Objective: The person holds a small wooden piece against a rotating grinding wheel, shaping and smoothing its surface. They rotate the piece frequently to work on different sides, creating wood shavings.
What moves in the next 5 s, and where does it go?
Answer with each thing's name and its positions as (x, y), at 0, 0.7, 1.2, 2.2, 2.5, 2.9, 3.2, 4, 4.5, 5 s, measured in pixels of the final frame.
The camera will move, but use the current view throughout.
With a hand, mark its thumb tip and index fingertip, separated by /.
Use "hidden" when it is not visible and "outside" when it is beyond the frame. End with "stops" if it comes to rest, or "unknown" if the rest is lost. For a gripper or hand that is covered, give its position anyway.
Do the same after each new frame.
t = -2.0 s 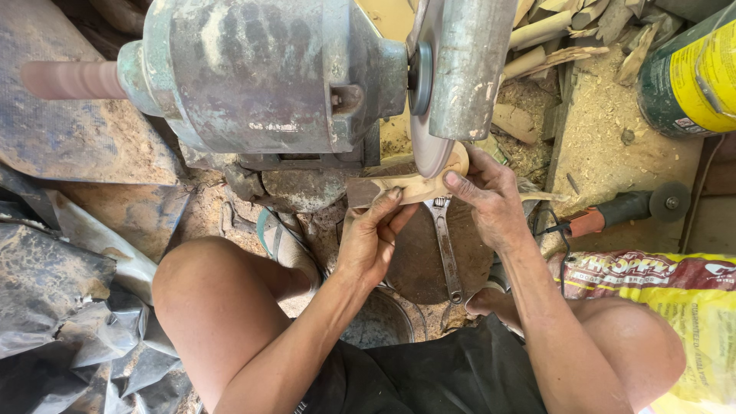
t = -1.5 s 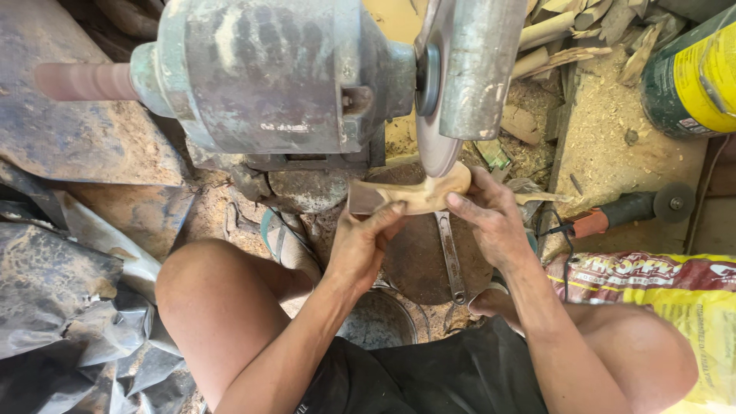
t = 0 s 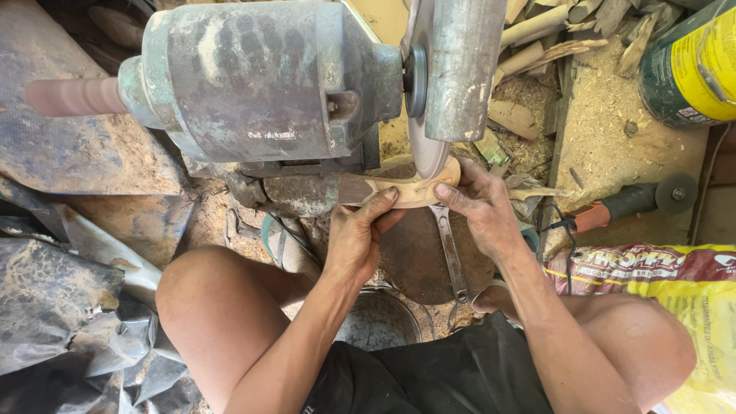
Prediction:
curved wooden handle piece: (403, 191) (403, 182) (402, 189) (477, 175) (487, 168) (490, 167) (483, 169) (461, 181) (480, 170) (497, 152)
left hand: (392, 194)/(389, 181) (391, 184)/(392, 174) (386, 190)/(384, 180) (505, 214)/(499, 193) (520, 191)/(509, 168) (527, 180)/(519, 166) (516, 193)/(503, 174) (471, 216)/(466, 209) (496, 199)/(485, 184) (528, 165)/(514, 158)
right hand: (436, 193)/(434, 165) (440, 179)/(436, 152) (439, 194)/(435, 167) (469, 153)/(453, 143) (468, 146)/(449, 135) (466, 146)/(450, 135) (466, 143)/(449, 126) (470, 151)/(453, 145) (473, 143)/(455, 133) (478, 134)/(456, 114)

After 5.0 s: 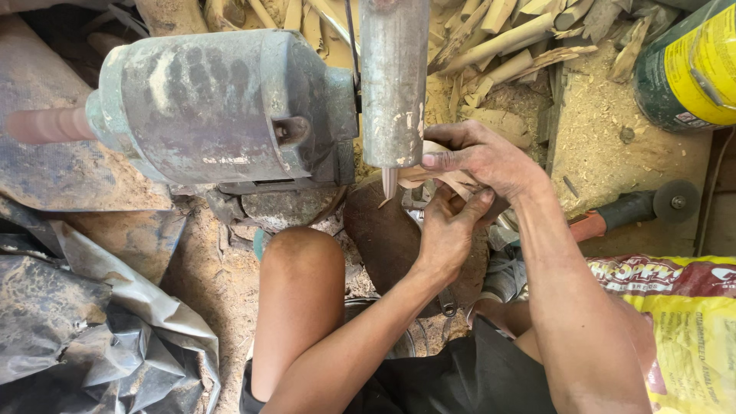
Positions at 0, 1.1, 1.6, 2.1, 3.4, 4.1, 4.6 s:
curved wooden handle piece: (453, 182) (450, 194) (434, 211) (431, 222) (411, 191) (423, 185) (429, 187)
left hand: (485, 194)/(476, 185) (479, 211)/(476, 198) (453, 244)/(452, 227) (426, 268)/(419, 232) (406, 206)/(373, 175) (433, 204)/(413, 180) (476, 213)/(466, 190)
right hand: (425, 168)/(413, 144) (418, 178)/(404, 152) (417, 185)/(406, 168) (448, 212)/(435, 177) (408, 213)/(420, 180) (416, 208)/(420, 177) (424, 208)/(424, 169)

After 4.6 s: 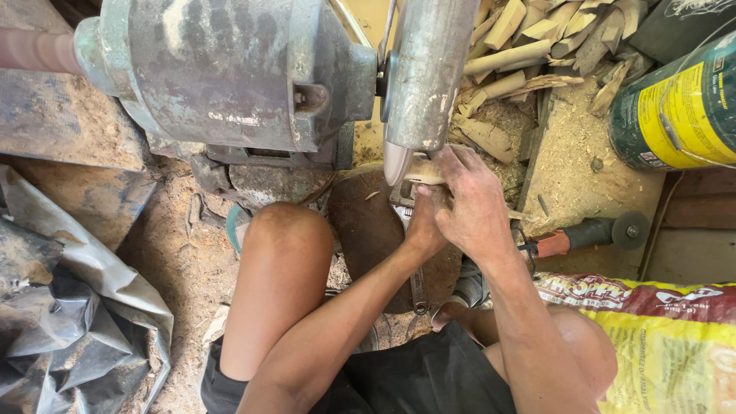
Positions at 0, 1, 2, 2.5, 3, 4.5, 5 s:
curved wooden handle piece: (427, 174) (429, 170) (439, 188) (434, 187) (434, 206) (429, 195) (439, 185)
left hand: (465, 208)/(457, 185) (471, 208)/(463, 188) (424, 229)/(398, 202) (429, 222)/(404, 188) (443, 259)/(447, 239) (457, 213)/(457, 205) (485, 196)/(491, 190)
right hand: (425, 189)/(432, 150) (425, 186)/(435, 153) (455, 182)/(452, 152) (431, 202)/(450, 170) (454, 212)/(452, 158) (425, 160)/(421, 136) (425, 163)/(418, 146)

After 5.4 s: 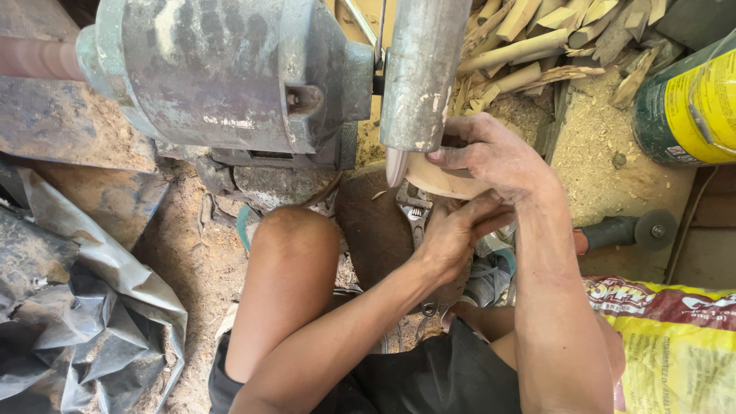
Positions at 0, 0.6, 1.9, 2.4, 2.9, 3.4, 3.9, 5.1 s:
curved wooden handle piece: (445, 182) (416, 192) (408, 185) (413, 188) (429, 198) (443, 215) (420, 190) (445, 178)
left hand: (493, 195)/(502, 188) (431, 219)/(430, 217) (422, 211)/(422, 217) (431, 222)/(432, 225) (473, 245)/(471, 250) (427, 241)/(447, 209) (433, 227)/(422, 227) (474, 198)/(469, 191)
right hand: (428, 161)/(419, 144) (433, 146)/(430, 132) (419, 156)/(423, 128) (419, 167)/(420, 133) (432, 199)/(423, 152) (477, 189)/(462, 159) (435, 181)/(430, 159) (440, 157)/(433, 129)

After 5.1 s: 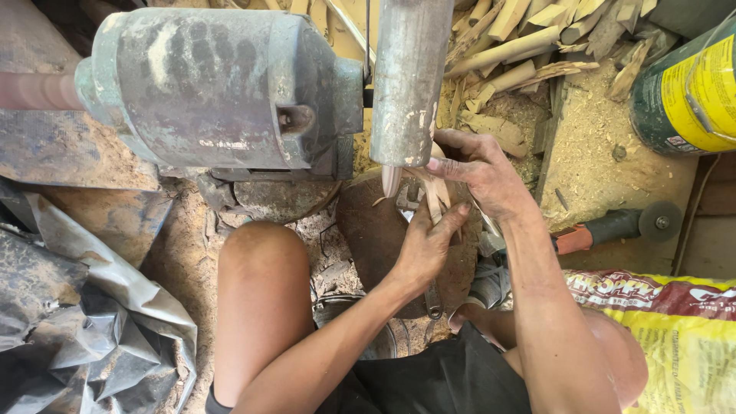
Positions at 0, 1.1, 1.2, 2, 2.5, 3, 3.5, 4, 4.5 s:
curved wooden handle piece: (435, 187) (455, 182) (455, 182) (439, 198) (417, 217) (425, 227) (411, 187) (411, 178) (419, 178)
left hand: (465, 207)/(462, 199) (500, 186)/(486, 172) (498, 187)/(488, 174) (467, 228)/(463, 208) (404, 252)/(396, 217) (411, 261)/(396, 223) (399, 198)/(364, 168) (397, 189)/(367, 160) (429, 201)/(416, 173)
right hand: (427, 169)/(420, 140) (437, 168)/(427, 139) (434, 170)/(421, 145) (430, 173)/(418, 145) (443, 225)/(441, 182) (451, 245)/(457, 204) (424, 209)/(443, 174) (412, 200)/(424, 161) (413, 198)/(422, 159)

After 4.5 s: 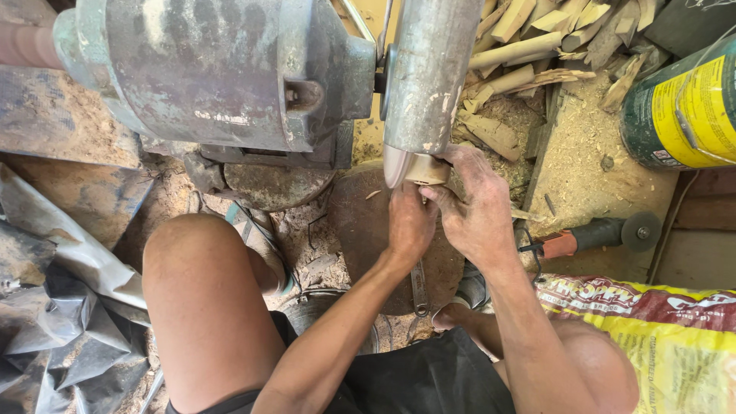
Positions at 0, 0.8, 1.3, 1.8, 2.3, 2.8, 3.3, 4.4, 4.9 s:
curved wooden handle piece: (425, 171) (468, 173) (432, 168) (421, 203) (362, 262) (347, 269) (371, 276) (444, 216) (446, 210)
left hand: (430, 197)/(419, 169) (506, 206)/(514, 185) (442, 187)/(415, 161) (396, 237)/(372, 209) (330, 250)/(337, 212) (321, 251)/(338, 228) (354, 268)/(351, 258) (415, 254)/(423, 242) (399, 249)/(418, 227)
right hand: (423, 189)/(436, 150) (424, 184)/(435, 153) (428, 186)/(439, 139) (459, 201)/(466, 162) (406, 292)/(391, 263) (392, 291)/(370, 277) (397, 270)/(377, 259) (462, 221)/(451, 186) (466, 199)/(456, 171)

